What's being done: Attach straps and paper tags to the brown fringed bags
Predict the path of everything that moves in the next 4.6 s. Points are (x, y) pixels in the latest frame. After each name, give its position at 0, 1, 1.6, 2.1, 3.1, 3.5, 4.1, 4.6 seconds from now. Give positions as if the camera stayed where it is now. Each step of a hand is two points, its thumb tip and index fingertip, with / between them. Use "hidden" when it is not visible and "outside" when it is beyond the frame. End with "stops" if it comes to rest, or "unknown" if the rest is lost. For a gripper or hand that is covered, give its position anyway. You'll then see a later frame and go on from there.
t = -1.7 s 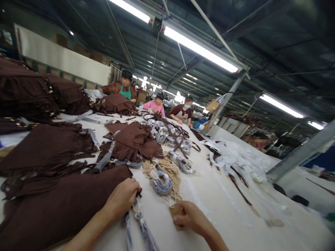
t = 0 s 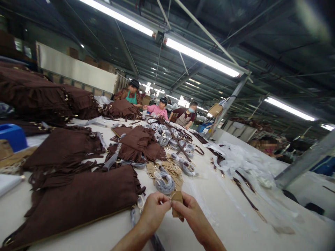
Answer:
brown fringed bag: (81, 201) (84, 198) (91, 196) (86, 198) stops
brown paper tag: (177, 204) (156, 204) (153, 208) (150, 212) (150, 217) stops
left hand: (169, 202)/(169, 207) (142, 191)/(145, 199) (136, 194)/(140, 200) (139, 199)/(143, 202) (136, 204)/(139, 205) (137, 204)/(139, 205) (135, 205)/(140, 201) (137, 188)/(137, 190)
right hand: (172, 203)/(172, 205) (155, 186)/(155, 192) (144, 196)/(143, 207) (150, 192)/(152, 200) (146, 198)/(149, 205) (145, 200)/(147, 207) (142, 203)/(144, 209) (144, 205)/(142, 201)

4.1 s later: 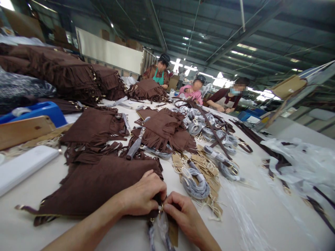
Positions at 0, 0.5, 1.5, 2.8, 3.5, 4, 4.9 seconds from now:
brown paper tag: (173, 232) (175, 232) (171, 226) (170, 210) (174, 202) (168, 202) (167, 174)
left hand: (156, 205)/(162, 204) (159, 186)/(159, 190) (162, 195)/(161, 201) (166, 191)/(163, 190) (169, 209)/(181, 198) (164, 212)/(174, 172) (164, 171)/(159, 168)
right hand: (164, 205)/(167, 213) (166, 209)/(164, 201) (165, 192)/(168, 196) (168, 216)/(167, 205) (173, 196)/(167, 193) (171, 204)/(163, 210) (168, 208)/(165, 217)

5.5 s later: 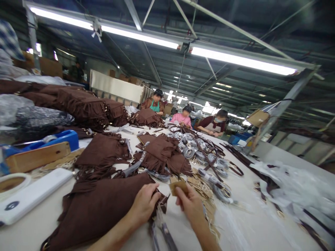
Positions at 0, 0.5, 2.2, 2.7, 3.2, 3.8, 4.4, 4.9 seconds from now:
brown fringed bag: (105, 208) (106, 207) hidden (114, 161) (121, 167) (108, 159) (113, 161) (110, 148)
brown paper tag: (178, 188) (185, 191) hidden hidden hidden hidden hidden hidden
left hand: (161, 196)/(162, 191) (154, 211)/(163, 202) unknown
right hand: (177, 187)/(177, 190) (188, 189)/(191, 191) unknown

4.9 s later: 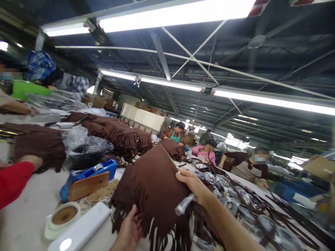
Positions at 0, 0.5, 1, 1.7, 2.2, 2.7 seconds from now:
brown fringed bag: (154, 188) (131, 188) (133, 188) (136, 186) stops
brown fringed bag: (194, 188) (194, 188) (194, 188) (200, 196) (202, 199) (194, 193)
left hand: (139, 205)/(143, 208) (139, 212)/(140, 209) (148, 214)/(145, 212) (147, 209)/(147, 203) (158, 222)/(157, 216) (162, 233)/(162, 230)
right hand: (175, 175)/(170, 175) (151, 173)/(148, 179) (149, 185)/(147, 190) (191, 206)/(194, 207) (190, 210)/(187, 208) (177, 198)/(179, 198)

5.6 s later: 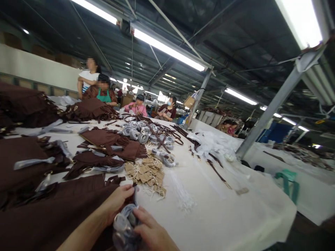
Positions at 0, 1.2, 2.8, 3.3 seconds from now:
brown fringed bag: (58, 220) (70, 213) (39, 237) (46, 230)
coiled plastic-wrapped strap: (126, 227) (135, 221) (132, 221) (137, 220)
thin clear plastic fastener: hidden (195, 206) (155, 204) (141, 182)
left hand: (140, 189)/(137, 193) (136, 188)/(137, 184) (133, 188)/(136, 178) (127, 196)/(140, 183)
right hand: outside/(132, 232) (200, 207)/(198, 212) (152, 218)/(156, 223) (146, 181)/(144, 183)

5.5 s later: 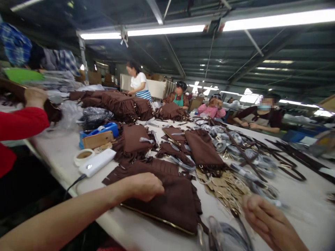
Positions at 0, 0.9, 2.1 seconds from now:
brown fringed bag: (162, 199) (164, 190) (161, 181)
thin clear plastic fastener: (243, 200) hidden (190, 191)
left hand: (153, 197)/(154, 201) (159, 181)/(159, 182) (177, 192)/(185, 187)
right hand: (250, 205)/(252, 215) (183, 250)/outside (190, 187)/(192, 197)

